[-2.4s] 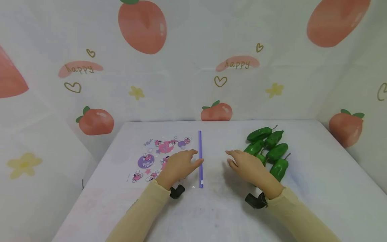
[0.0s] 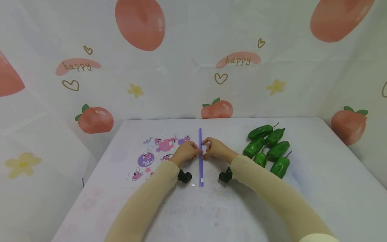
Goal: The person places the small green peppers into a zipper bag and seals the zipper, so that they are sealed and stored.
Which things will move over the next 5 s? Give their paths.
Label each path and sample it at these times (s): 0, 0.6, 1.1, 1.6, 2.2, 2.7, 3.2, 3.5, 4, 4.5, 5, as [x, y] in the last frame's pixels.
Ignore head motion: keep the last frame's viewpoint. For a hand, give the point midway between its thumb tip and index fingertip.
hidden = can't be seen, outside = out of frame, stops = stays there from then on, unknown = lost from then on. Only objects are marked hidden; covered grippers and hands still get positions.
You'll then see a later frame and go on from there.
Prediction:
left hand: [198, 153] [198, 154] [196, 153] [192, 148] [193, 149] [193, 150] [190, 147] [189, 146] [187, 142] [184, 141] [182, 140]

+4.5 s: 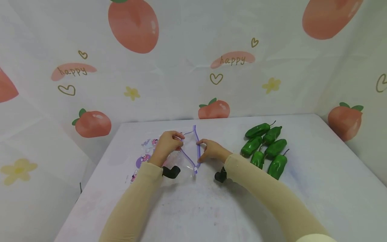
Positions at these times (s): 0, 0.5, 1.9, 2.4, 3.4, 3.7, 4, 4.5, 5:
right hand: [195, 153] [195, 153] [195, 153] [195, 153] [203, 141] [214, 136] [225, 131] [244, 126] [257, 123]

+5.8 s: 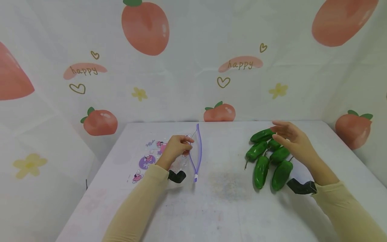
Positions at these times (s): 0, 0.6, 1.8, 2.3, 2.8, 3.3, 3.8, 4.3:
right hand: [273, 130] [279, 133] [284, 144] [283, 147] [283, 151] [282, 156] [283, 161] [283, 164]

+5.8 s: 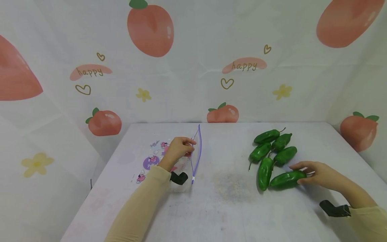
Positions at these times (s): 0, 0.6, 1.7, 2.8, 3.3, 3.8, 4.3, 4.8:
small green pepper: [288, 179] [288, 180] [288, 182] [290, 176] [287, 167] [279, 160] [273, 157] [266, 152]
right hand: [295, 178] [297, 179] [295, 183] [296, 178] [294, 169] [288, 163] [282, 159] [274, 155]

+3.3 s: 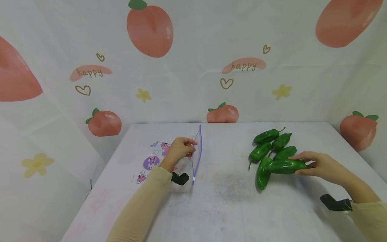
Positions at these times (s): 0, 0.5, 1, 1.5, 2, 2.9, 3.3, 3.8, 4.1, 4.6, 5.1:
small green pepper: [286, 167] [279, 160] [272, 157] [266, 152] [258, 147] [245, 145] [239, 147] [234, 151] [231, 151] [226, 153] [221, 155]
right hand: [293, 168] [288, 162] [282, 158] [274, 155] [266, 149] [252, 148] [246, 150] [240, 153] [237, 153] [232, 155] [225, 156]

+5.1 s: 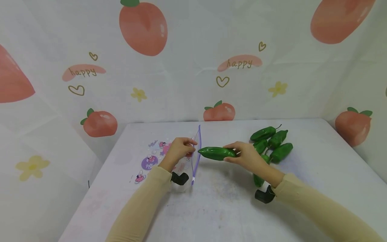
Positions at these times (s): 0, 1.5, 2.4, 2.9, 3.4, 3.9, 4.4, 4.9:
small green pepper: [218, 154] [213, 161] [210, 162] [208, 163] [206, 163] [205, 164] [202, 163] [200, 163]
right hand: [222, 155] [217, 163] [218, 164] [215, 164] [214, 164] [213, 165] stops

